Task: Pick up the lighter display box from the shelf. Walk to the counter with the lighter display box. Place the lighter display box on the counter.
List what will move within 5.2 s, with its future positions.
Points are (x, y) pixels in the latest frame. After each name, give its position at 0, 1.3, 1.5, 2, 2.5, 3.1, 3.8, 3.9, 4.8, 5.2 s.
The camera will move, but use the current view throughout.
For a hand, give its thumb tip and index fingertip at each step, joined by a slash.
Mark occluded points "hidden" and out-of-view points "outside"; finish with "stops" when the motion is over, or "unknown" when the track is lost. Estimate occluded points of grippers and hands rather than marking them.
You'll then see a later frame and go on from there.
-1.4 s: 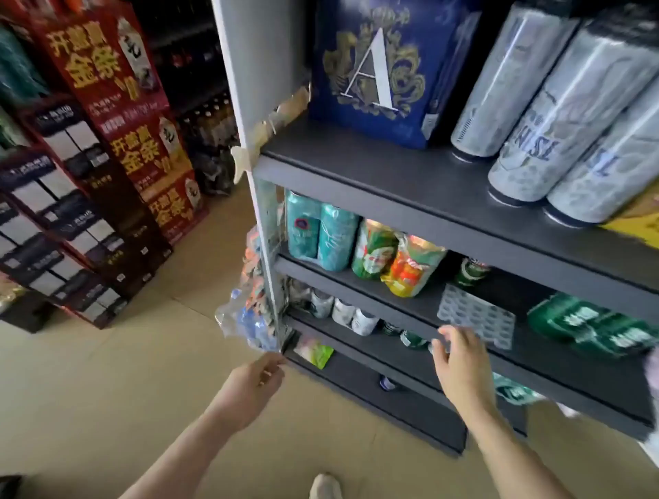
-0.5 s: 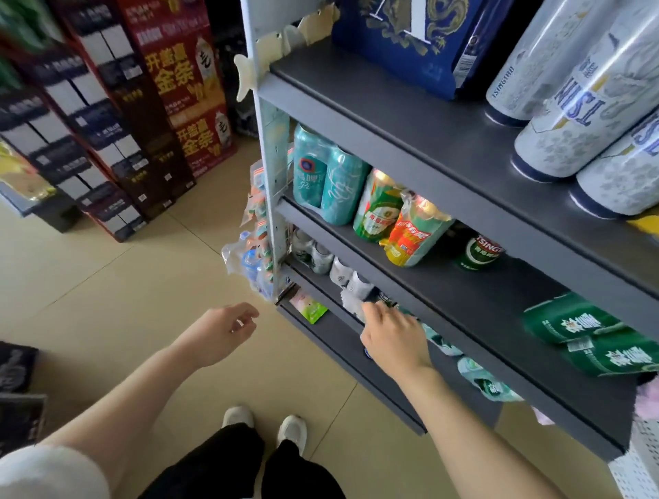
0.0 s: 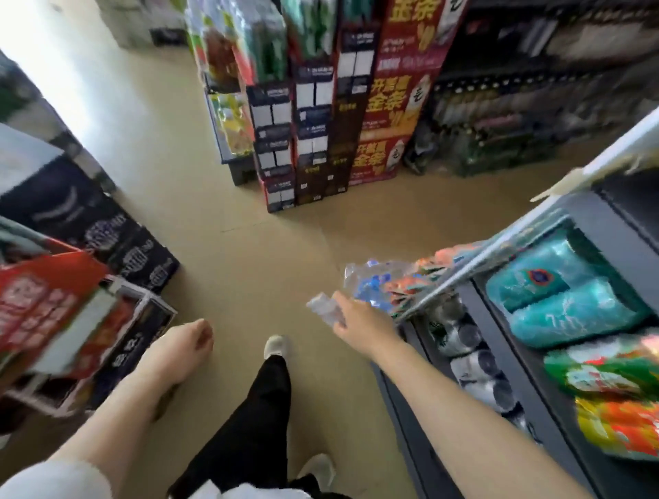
white plastic lighter tray with oval holes: (326, 309) (125, 2) outside outside outside outside outside outside outside outside
left hand: (213, 338)/(212, 336) (75, 51)/(76, 54) (46, 28)/(46, 33) outside outside outside outside outside outside outside
right hand: (341, 318)/(339, 305) (136, 17)/(139, 15) outside outside outside outside outside outside outside outside

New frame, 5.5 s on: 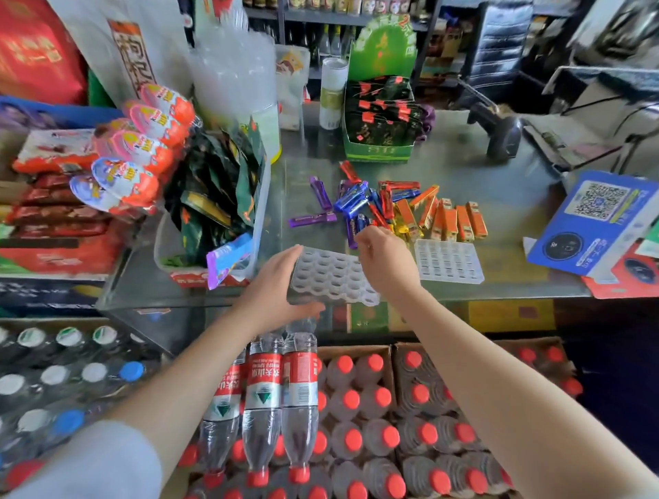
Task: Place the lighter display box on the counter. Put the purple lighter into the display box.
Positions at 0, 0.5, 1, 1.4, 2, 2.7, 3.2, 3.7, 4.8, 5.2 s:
white plastic lighter tray with oval holes: (335, 276) (338, 283) (349, 271) (341, 276) (348, 268) (351, 267) (341, 274) (335, 274) (347, 266) (350, 265)
purple lighter: (350, 231) (342, 224) (353, 227) (321, 241) (313, 231) stops
purple lighter: (312, 219) (312, 219) (312, 219) (312, 219) (300, 221) (348, 222) (324, 246) (314, 251) (314, 243) (314, 243)
left hand: (326, 306)/(304, 243) (329, 311)/(307, 256) (339, 293)/(314, 247) (325, 297)/(308, 241) (323, 294)/(308, 242) (329, 293)/(311, 243) (332, 292)/(313, 253) (332, 291)/(315, 250) (328, 289)/(310, 249) (329, 288)/(310, 247)
right hand: (366, 238)/(359, 238) (348, 234)/(354, 228) (344, 238)/(345, 235) (318, 248)/(319, 247) (328, 215)/(319, 209) (347, 220)/(347, 214) (325, 249)/(319, 236) (317, 252)/(315, 239) (315, 195)/(328, 192) (327, 201)/(326, 201)

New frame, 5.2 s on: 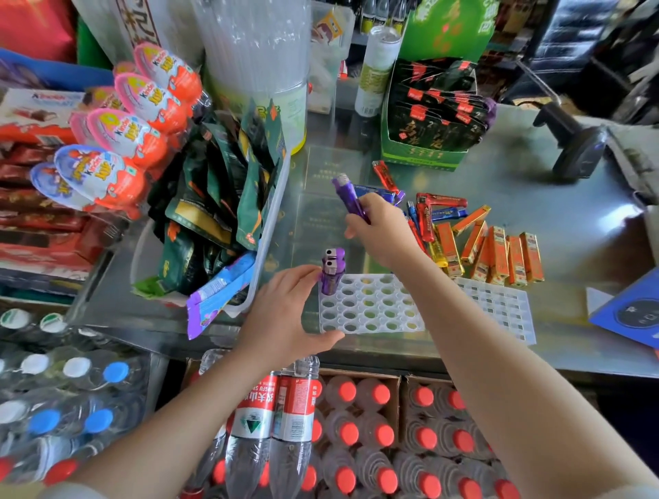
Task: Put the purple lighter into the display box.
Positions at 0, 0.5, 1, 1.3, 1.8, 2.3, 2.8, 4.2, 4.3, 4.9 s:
white plastic lighter tray with oval holes: (371, 303) (360, 309) (353, 311) (369, 307) (371, 308) (369, 308) (369, 303) (368, 303) (369, 304) (356, 306)
purple lighter: (350, 199) (384, 263) (363, 297) (338, 299) (331, 299) (332, 282) stops
purple lighter: hidden (365, 219) (365, 219) (365, 219) (365, 219) (365, 219) hidden (356, 224) (371, 241) (343, 297)
right hand: (352, 216)/(351, 215) (381, 259)/(361, 269) (346, 293)/(355, 285) (324, 298)/(335, 287) (323, 300)/(334, 290) (353, 283)/(356, 271) (373, 223)/(358, 216) (353, 239)/(360, 240) (363, 251)/(367, 247) (340, 304)/(345, 298)

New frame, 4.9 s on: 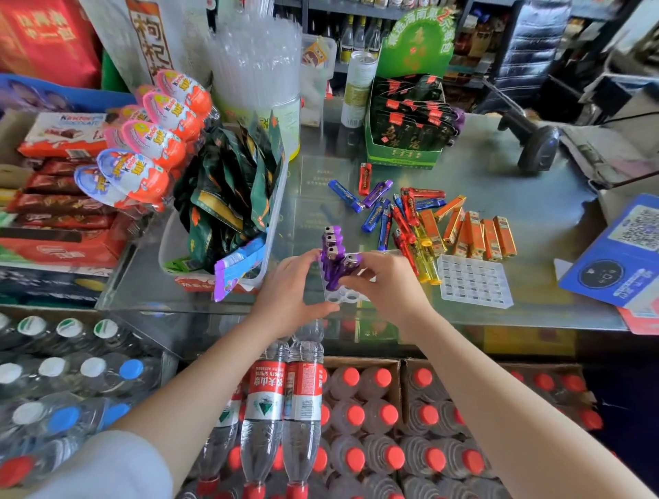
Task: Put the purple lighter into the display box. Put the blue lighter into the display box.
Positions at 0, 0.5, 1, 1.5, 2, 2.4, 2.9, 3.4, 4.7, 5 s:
white plastic lighter tray with oval holes: (355, 282) (357, 276) (369, 262) (367, 263) (361, 268) (365, 268) (365, 263) (366, 259) (371, 285) (371, 285)
purple lighter: (377, 193) (377, 193) (373, 193) (373, 189) (375, 222) (354, 268) (340, 275) (341, 274) (336, 282) (336, 282)
blue lighter: (374, 216) (374, 216) (374, 216) (374, 216) (374, 216) (374, 216) (374, 216) (374, 216) (367, 207) (369, 237)
left hand: (341, 304)/(322, 247) (339, 298)/(322, 244) (342, 291)/(322, 242) (342, 292)/(324, 243) (340, 296)/(319, 241) (342, 298)/(318, 241) (343, 299)/(323, 247) (344, 298)/(328, 249) (343, 309)/(332, 256) (343, 309)/(329, 247)
right hand: (341, 278)/(345, 274) (344, 270)/(344, 256) (384, 191)/(385, 188) (368, 195)/(378, 196) (370, 231)/(374, 226) (354, 274)/(351, 265) (341, 281)/(339, 274) (346, 279)/(345, 271) (359, 221)/(372, 229) (359, 252)/(361, 245)

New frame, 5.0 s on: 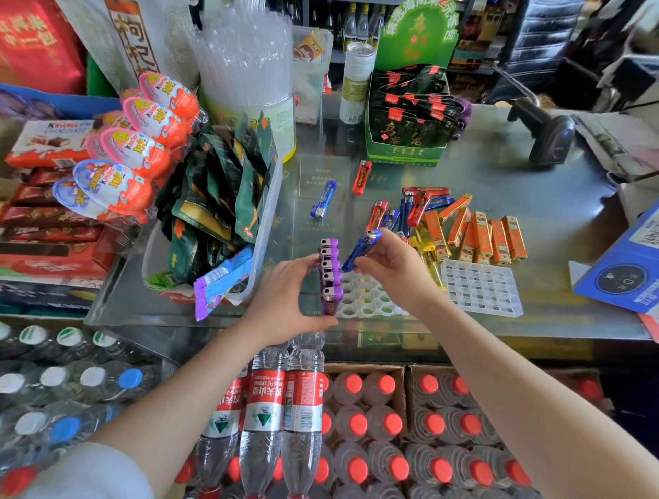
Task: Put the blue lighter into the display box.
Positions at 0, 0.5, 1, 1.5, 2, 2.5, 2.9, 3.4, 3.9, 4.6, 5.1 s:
white plastic lighter tray with oval holes: (369, 294) (362, 296) (370, 287) (371, 285) (365, 288) (358, 290) (358, 290) (360, 274) (363, 270) (356, 283) (365, 270)
blue lighter: (361, 250) (347, 250) (349, 234) stops
blue lighter: (388, 221) (388, 221) (388, 221) (379, 224) (369, 247) (345, 258) (349, 259) (353, 239) stops
blue lighter: (323, 199) (323, 199) (323, 199) (323, 199) (323, 199) (323, 199) (323, 199) (324, 203) (341, 185) (365, 255) (343, 254)
left hand: (340, 321)/(325, 254) (342, 324)/(323, 254) (340, 319)/(327, 256) (342, 317)/(326, 258) (342, 317)/(326, 258) (342, 316)/(327, 261) (343, 317)/(325, 258) (339, 306)/(315, 261) (336, 307)/(315, 250) (341, 309)/(310, 255) (344, 306)/(315, 256)
right hand: (356, 260)/(358, 252) (346, 263)/(350, 255) (380, 233)/(380, 227) (376, 231)/(390, 234) (360, 262)/(361, 253) (348, 268)/(348, 260) (346, 272)/(350, 267) (341, 211)/(318, 198) (332, 194)/(331, 188) (351, 255)/(355, 254) (338, 263)/(346, 257)

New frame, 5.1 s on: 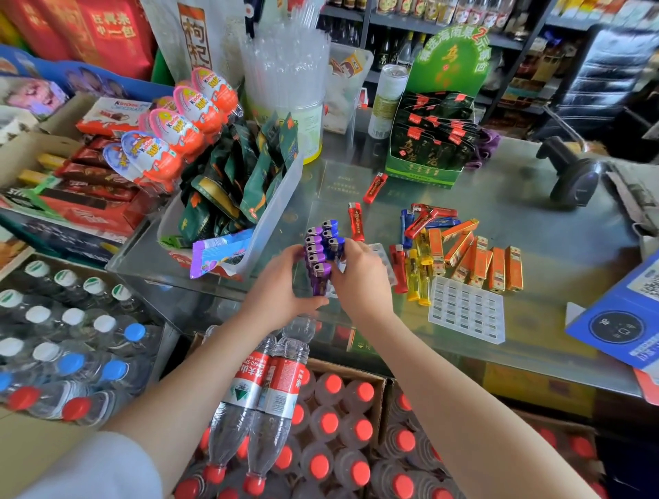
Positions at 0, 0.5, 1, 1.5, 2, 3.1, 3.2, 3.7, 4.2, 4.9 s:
white plastic lighter tray with oval holes: (355, 270) (366, 269) (363, 266) (359, 272) (357, 271) (366, 257) (367, 256) (367, 256) (362, 266) (362, 270)
blue lighter: (337, 250) (347, 240) stops
blue lighter: (407, 227) (406, 222) (382, 220) (359, 255) (356, 258) (348, 254) stops
blue lighter: (442, 222) (442, 222) (442, 222) (442, 222) (442, 222) (442, 222) (428, 221) (418, 215) (376, 252) (379, 253)
left hand: (328, 298)/(311, 248) (341, 295)/(328, 242) (334, 289)/(319, 235) (335, 290)/(320, 236) (334, 290)/(318, 236) (343, 277)/(330, 217) (344, 277)/(336, 222) (341, 276)/(333, 223) (341, 291)/(327, 237) (336, 295)/(318, 240)
right hand: (331, 258)/(339, 254) (417, 225)/(407, 224) (396, 226)/(395, 221) (362, 254)/(354, 250) (359, 258)/(364, 240) (446, 217)/(432, 215) (446, 212)/(432, 210) (423, 217)/(416, 208) (365, 239)/(372, 232) (381, 254)/(381, 244)

